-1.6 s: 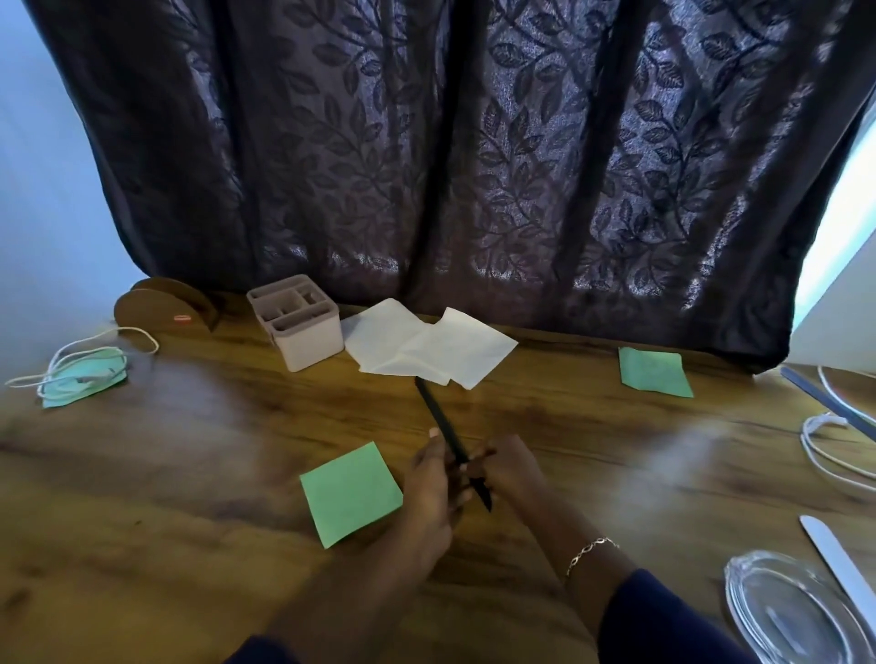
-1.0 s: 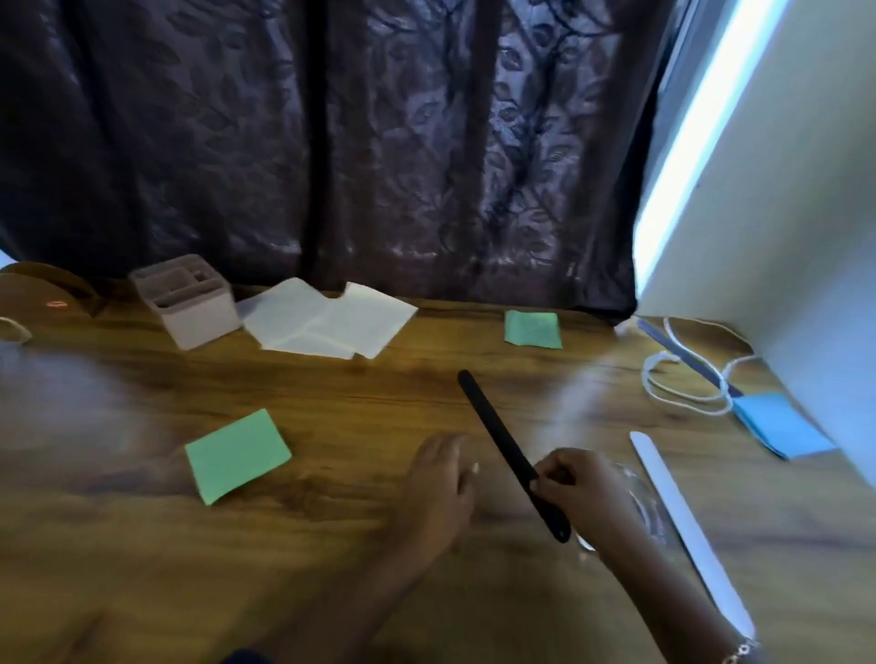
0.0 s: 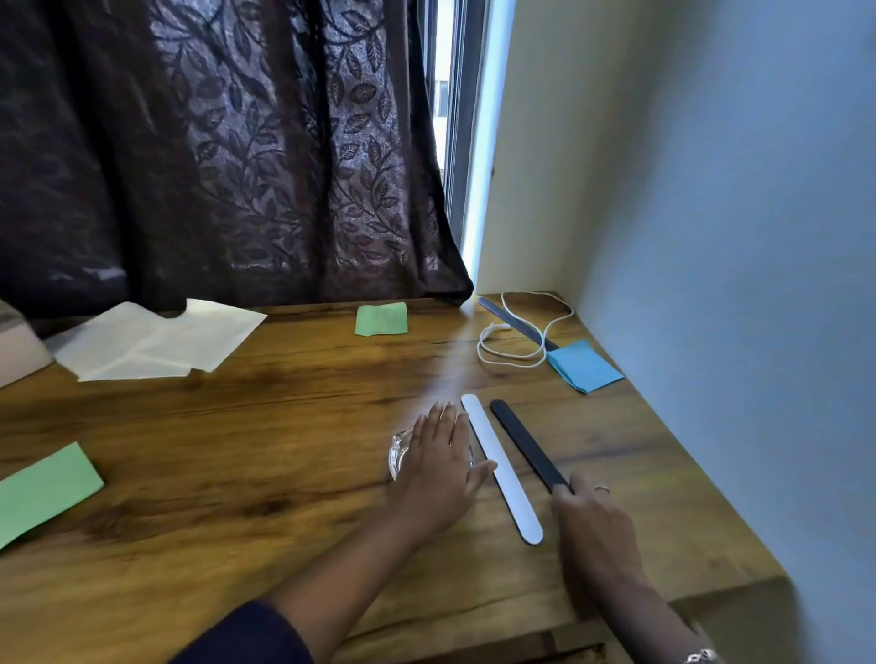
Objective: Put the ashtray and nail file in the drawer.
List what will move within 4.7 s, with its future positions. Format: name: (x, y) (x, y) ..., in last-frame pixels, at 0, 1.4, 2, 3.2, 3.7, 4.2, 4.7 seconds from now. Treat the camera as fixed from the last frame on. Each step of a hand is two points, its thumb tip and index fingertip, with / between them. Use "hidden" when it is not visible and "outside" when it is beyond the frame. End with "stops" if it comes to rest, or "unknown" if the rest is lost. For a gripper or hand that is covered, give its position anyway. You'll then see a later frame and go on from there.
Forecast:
dark grey nail file: (520, 326) (520, 326) (523, 330) (577, 445) stops
folded blue cloth: (584, 367) (580, 384) (595, 381) stops
left hand: (495, 464)/(465, 400) (530, 374)/(523, 340) (517, 359)/(509, 351) (504, 370)/(504, 352) (491, 402)/(483, 369) (463, 459)/(460, 432) outside
right hand: (566, 492)/(551, 483) (573, 351)/(574, 351) (544, 346)/(556, 344) (626, 516)/(616, 483) (612, 522)/(610, 497) (540, 477)/(536, 473) (541, 641)/outside

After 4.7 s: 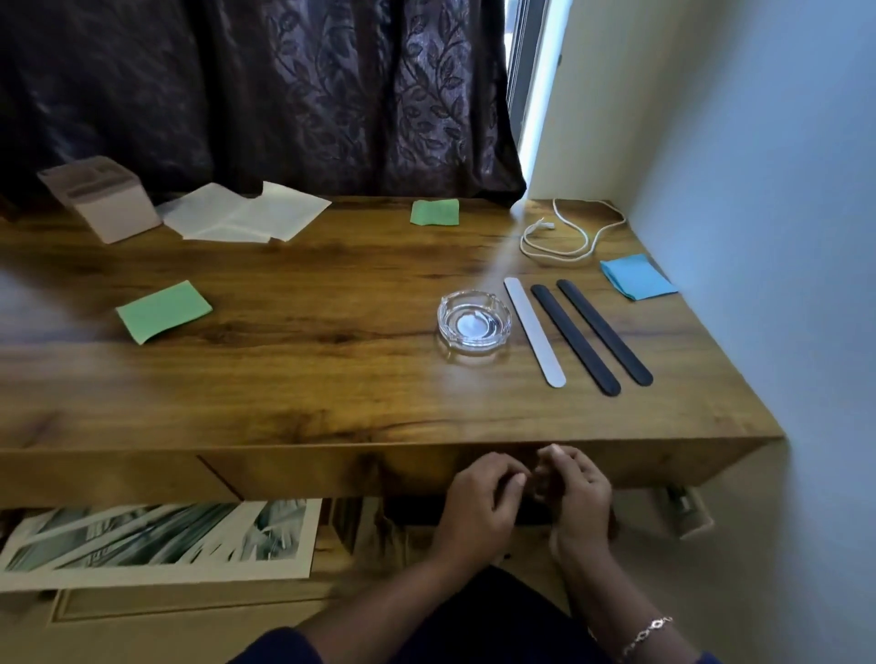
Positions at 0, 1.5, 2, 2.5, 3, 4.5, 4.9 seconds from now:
clear glass ashtray: (474, 323) (474, 323) (474, 323) (474, 323) (474, 323) (485, 337) (439, 529)
wooden desk drawer: (493, 468) (498, 532) (503, 575) (508, 637) (495, 585) stops
left hand: (525, 472)/(532, 480) (514, 585)/(519, 581) (477, 633)/(476, 633) outside outside (419, 290)/(435, 309) (364, 438)/(412, 442)
right hand: (552, 448)/(542, 458) (528, 590)/(517, 595) (506, 629)/(501, 624) outside outside (549, 299)/(515, 319) (521, 425)/(478, 460)

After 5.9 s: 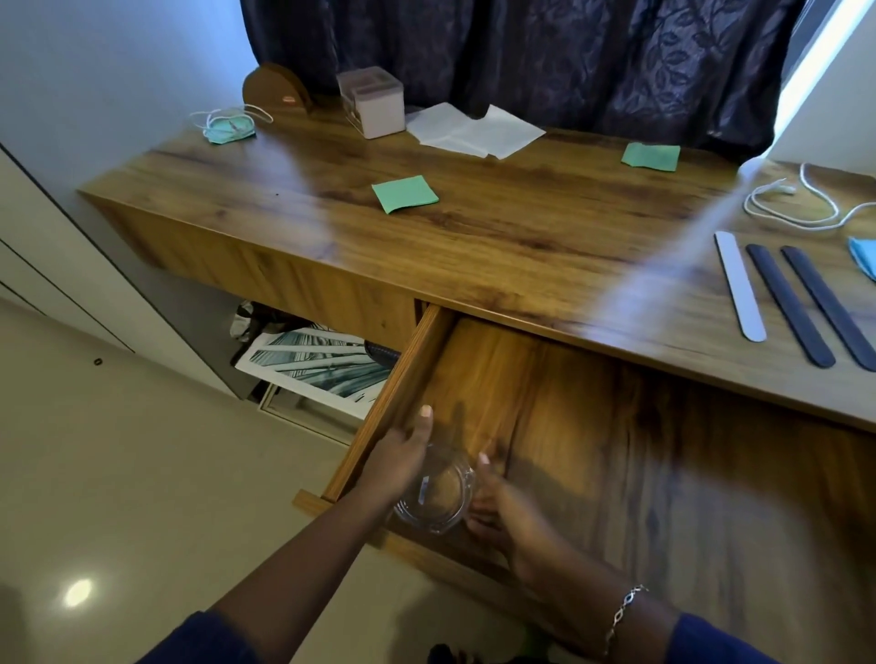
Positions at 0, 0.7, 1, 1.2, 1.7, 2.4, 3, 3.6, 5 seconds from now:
white nail file: (739, 285) (739, 285) (739, 285) (739, 285) (737, 279) (658, 358) (526, 474) (497, 477) (494, 481)
clear glass ashtray: (433, 489) (499, 494) stops
left hand: (428, 404)/(417, 428) (522, 435)/(488, 382) (614, 420)/(584, 362) (684, 367)/(668, 294) (710, 336)/(697, 284) (628, 322)/(632, 283) (512, 403)/(504, 368) (496, 430)/(504, 385) (645, 337)/(633, 278)
right hand: (478, 455)/(462, 481) (541, 465)/(540, 453) (653, 416)/(656, 393) (745, 361)/(745, 336) (745, 306)/(760, 299) (642, 405)/(641, 392) (511, 518)/(520, 501) (486, 511)/(506, 501) (794, 327)/(808, 318)

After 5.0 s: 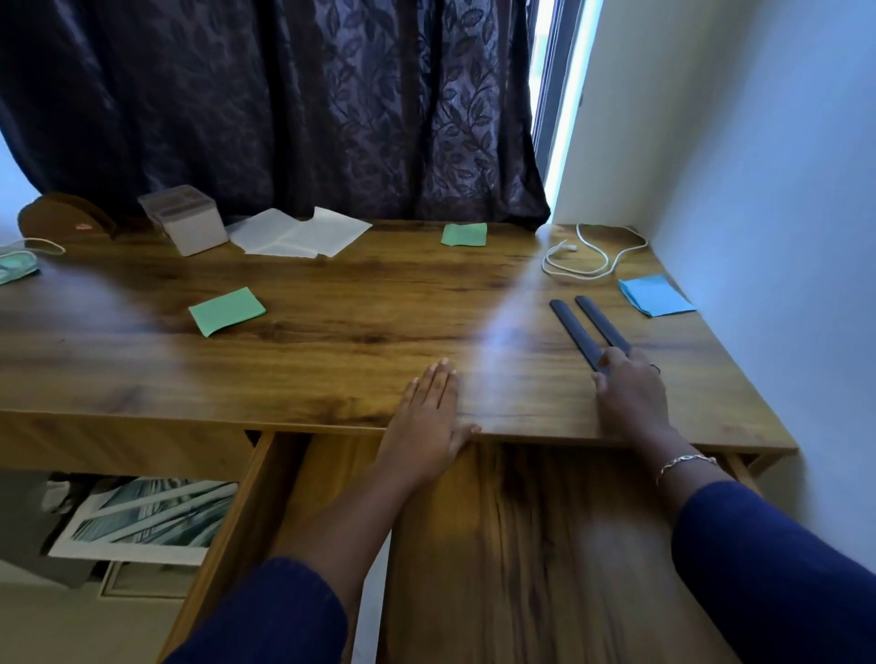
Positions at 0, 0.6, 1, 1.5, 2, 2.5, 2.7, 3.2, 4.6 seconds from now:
black nail file: (586, 345) (577, 360) (510, 454) (428, 628) (386, 643) stops
dark grey nail file: (612, 337) (612, 337) (612, 337) (612, 337) (612, 337) (612, 337) (612, 337) (620, 344) (492, 578)
left hand: (476, 415)/(454, 360) (476, 423)/(454, 368) (439, 444)/(430, 400) (372, 517)/(377, 481) (380, 530)/(377, 482) (403, 515)/(399, 459) (439, 489)/(430, 436) (492, 414)/(475, 354) (415, 488)/(398, 433)
right hand: (594, 371)/(603, 359) (586, 377)/(590, 380) (524, 487)/(521, 486) (452, 640)/(446, 642) (405, 645)/(411, 650) (448, 584)/(446, 577) (501, 536)/(504, 535) (632, 372)/(635, 368) (489, 649)/(491, 619)

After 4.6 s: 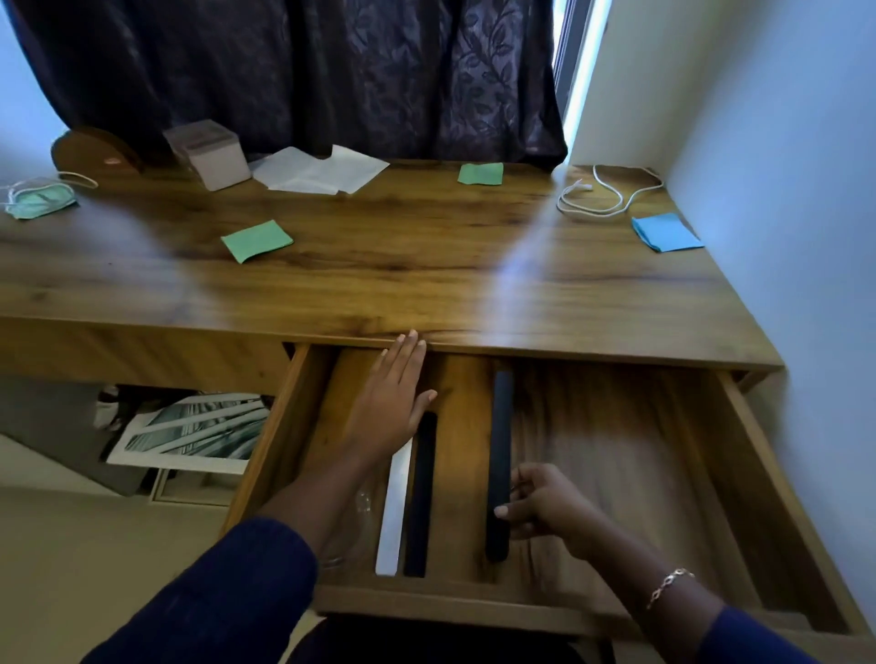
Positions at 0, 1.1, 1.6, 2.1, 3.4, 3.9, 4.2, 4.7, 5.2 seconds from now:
dark grey nail file: (500, 465) (445, 494) (440, 494) (437, 492) (440, 461) (440, 461) (440, 461) hidden hidden
wooden desk drawer: (520, 500) (520, 500) (520, 500) (520, 500) (520, 500) (524, 505) (520, 465) (516, 412) (515, 387)
left hand: (436, 387)/(419, 345) (399, 497)/(408, 409) (399, 500)/(408, 413) (409, 513)/(425, 432) (471, 501)/(445, 456) (478, 531)/(463, 487) (468, 468)/(468, 439) (490, 400)/(472, 339) (456, 386)/(475, 348)
right hand: (496, 514)/(498, 494) (441, 523)/(451, 521) (459, 481)/(450, 459) (429, 515)/(431, 453) (482, 539)/(481, 514) (484, 559)/(485, 544) (467, 529)/(470, 478) (473, 405)/(497, 345) (490, 370)/(487, 329)

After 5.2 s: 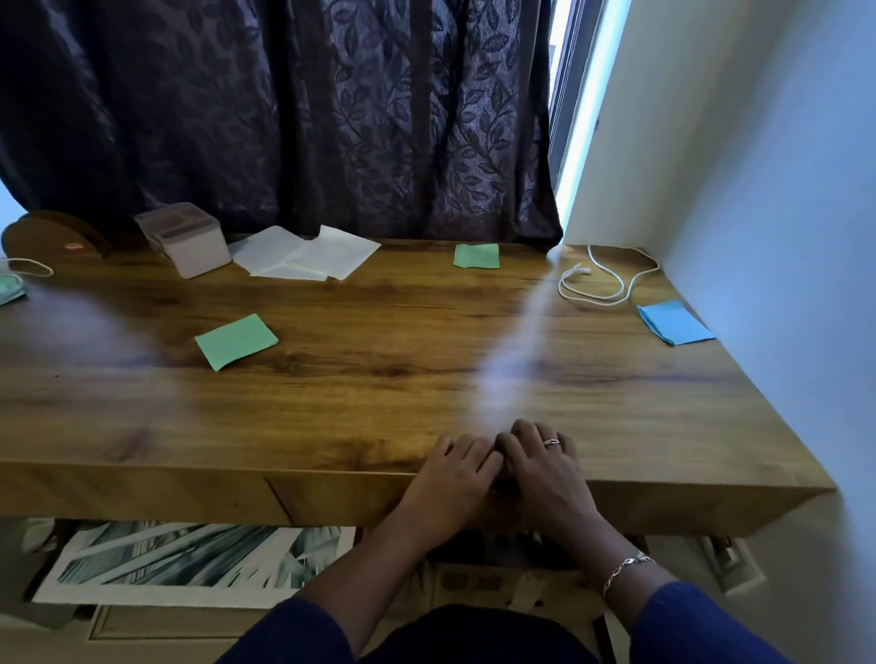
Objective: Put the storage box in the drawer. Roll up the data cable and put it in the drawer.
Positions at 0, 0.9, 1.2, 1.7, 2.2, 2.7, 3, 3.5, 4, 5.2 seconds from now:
pink compartment storage box: (185, 240) (185, 240) (185, 240) (185, 240) (185, 240) (180, 235) (169, 227) (288, 264) (516, 324) (563, 334)
left hand: (473, 521)/(493, 474) (412, 368)/(396, 341) (341, 351)/(321, 334) (213, 305)/(194, 297) (123, 223)/(126, 231) (115, 184)/(159, 213) (101, 181)/(147, 203) (223, 220)/(264, 244) (458, 288)/(471, 311) (386, 327)/(372, 318)
right hand: (511, 496)/(505, 449) (417, 364)/(426, 372) (357, 343)/(367, 361) (247, 294)/(258, 281) (202, 230)/(210, 257) (196, 206)/(202, 231) (190, 199)/(188, 216) (324, 233)/(320, 257) (573, 283)/(550, 303) (412, 320)/(411, 300)

